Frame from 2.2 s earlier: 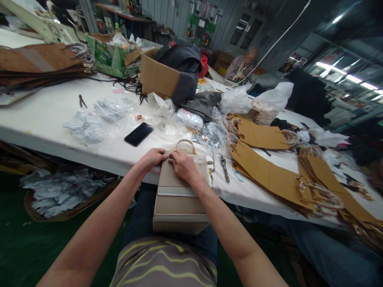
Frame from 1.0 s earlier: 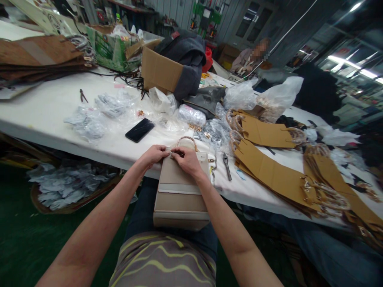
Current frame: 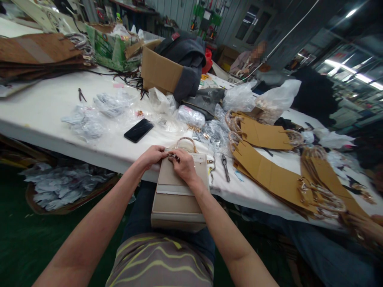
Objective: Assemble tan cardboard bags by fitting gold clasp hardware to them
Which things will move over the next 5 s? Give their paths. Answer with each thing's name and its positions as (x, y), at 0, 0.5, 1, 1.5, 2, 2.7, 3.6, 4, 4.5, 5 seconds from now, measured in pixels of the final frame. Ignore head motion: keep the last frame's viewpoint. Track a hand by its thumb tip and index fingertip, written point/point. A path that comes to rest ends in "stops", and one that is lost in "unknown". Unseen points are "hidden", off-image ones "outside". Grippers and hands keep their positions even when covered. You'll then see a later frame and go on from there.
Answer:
left hand: (171, 155)/(166, 158) (172, 155)/(168, 157) (171, 155)/(169, 153) (172, 149)/(167, 146) (191, 150)/(191, 146) (198, 160)/(200, 153) stops
right hand: (171, 158)/(168, 154) (171, 157)/(167, 155) (201, 157)/(197, 154) (198, 164)/(193, 164) (196, 166)/(191, 165) (203, 162)/(201, 159) (204, 160)/(200, 161) (207, 158)/(204, 153) (203, 159)/(200, 156) (203, 162)/(199, 158)

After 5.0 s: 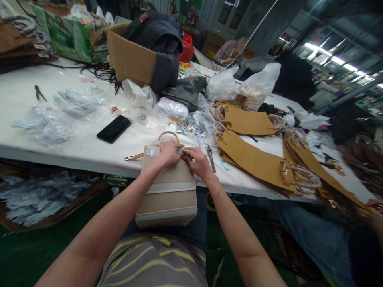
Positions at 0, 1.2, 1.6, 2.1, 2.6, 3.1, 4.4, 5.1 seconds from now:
slim dark metal hand tool: (211, 159) (211, 159) (211, 159) (211, 159) (211, 159) (211, 159) (199, 153) (191, 152)
right hand: (185, 157)/(181, 153) (185, 157)/(181, 151) (185, 157)/(180, 151) (185, 158)/(180, 153) (185, 158)/(180, 153) (187, 157)/(184, 149) (200, 135)/(200, 153) (194, 134)/(191, 152)

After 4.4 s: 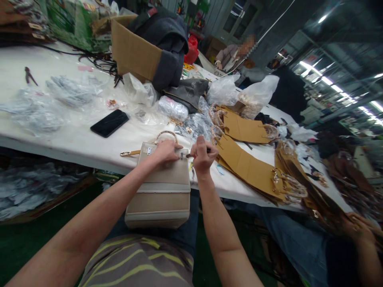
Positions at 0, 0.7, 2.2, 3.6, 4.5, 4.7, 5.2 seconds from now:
slim dark metal hand tool: (197, 155) (189, 153) (186, 150) (186, 143) (187, 150) (186, 151) (188, 148)
left hand: (179, 155)/(182, 147) (179, 153)/(182, 148) (178, 153)/(183, 148) (179, 154)/(182, 148) (177, 154)/(183, 152) (179, 153)/(181, 151) (154, 143)/(155, 135)
right hand: (200, 136)/(198, 155) (193, 136)/(189, 153) (191, 125)/(194, 142) (189, 113)/(192, 131) (189, 131)/(188, 148) (185, 135)/(186, 151) (196, 129)/(193, 146)

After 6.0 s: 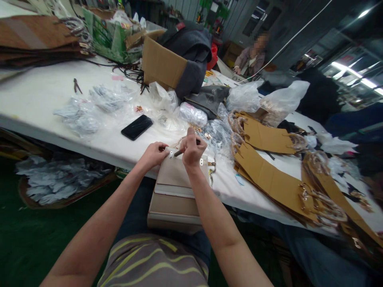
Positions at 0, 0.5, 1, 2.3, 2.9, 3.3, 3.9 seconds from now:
slim dark metal hand tool: (183, 150) (176, 151) (177, 151) (176, 150) (181, 143) (177, 147) (174, 149)
left hand: (169, 152)/(171, 150) (167, 153)/(166, 156) (167, 156)/(164, 158) (169, 154)/(168, 155) (169, 153)/(167, 154) (169, 153)/(168, 156) (169, 154)/(167, 158)
right hand: (191, 127)/(189, 147) (179, 130)/(179, 148) (178, 132)/(179, 149) (180, 124)/(182, 143) (192, 112)/(191, 130) (177, 117)/(180, 135) (175, 124)/(177, 143)

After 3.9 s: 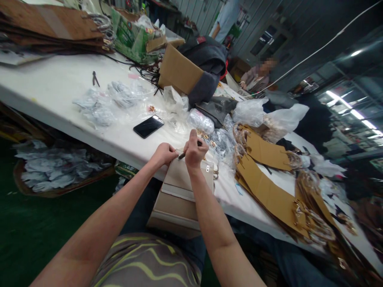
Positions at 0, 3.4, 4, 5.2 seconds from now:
tan bag panel with beige lining and handles: (178, 195) (281, 162) stops
tan bag panel with beige lining and handles: (269, 189) (265, 183) (274, 189) (245, 182)
slim dark metal hand tool: (186, 151) (224, 168) stops
right hand: (193, 129)/(191, 147) (309, 219)/(297, 221) (309, 237)/(315, 244) (319, 240)/(322, 228)

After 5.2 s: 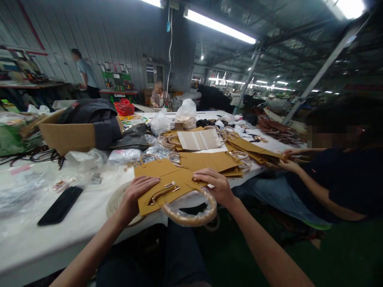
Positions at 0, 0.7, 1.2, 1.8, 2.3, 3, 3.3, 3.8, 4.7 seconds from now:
tan bag panel with beige lining and handles: (166, 182) (145, 183) (123, 133) (119, 258) (128, 222) (135, 225) stops
left hand: (152, 193)/(160, 182) (128, 218)/(145, 209) (56, 117)/(45, 109) (66, 213)/(51, 218) (103, 188)/(97, 195) (117, 202)/(107, 207) (117, 204)/(106, 209) (119, 204)/(111, 206) (118, 202)/(125, 195)
right hand: (198, 185)/(192, 178) (175, 187)/(165, 183) (145, 101)/(139, 91) (140, 168)/(139, 163) (138, 173)/(142, 174) (144, 189)/(151, 191) (143, 190)/(150, 192) (145, 191)/(145, 185) (136, 200)/(131, 199)

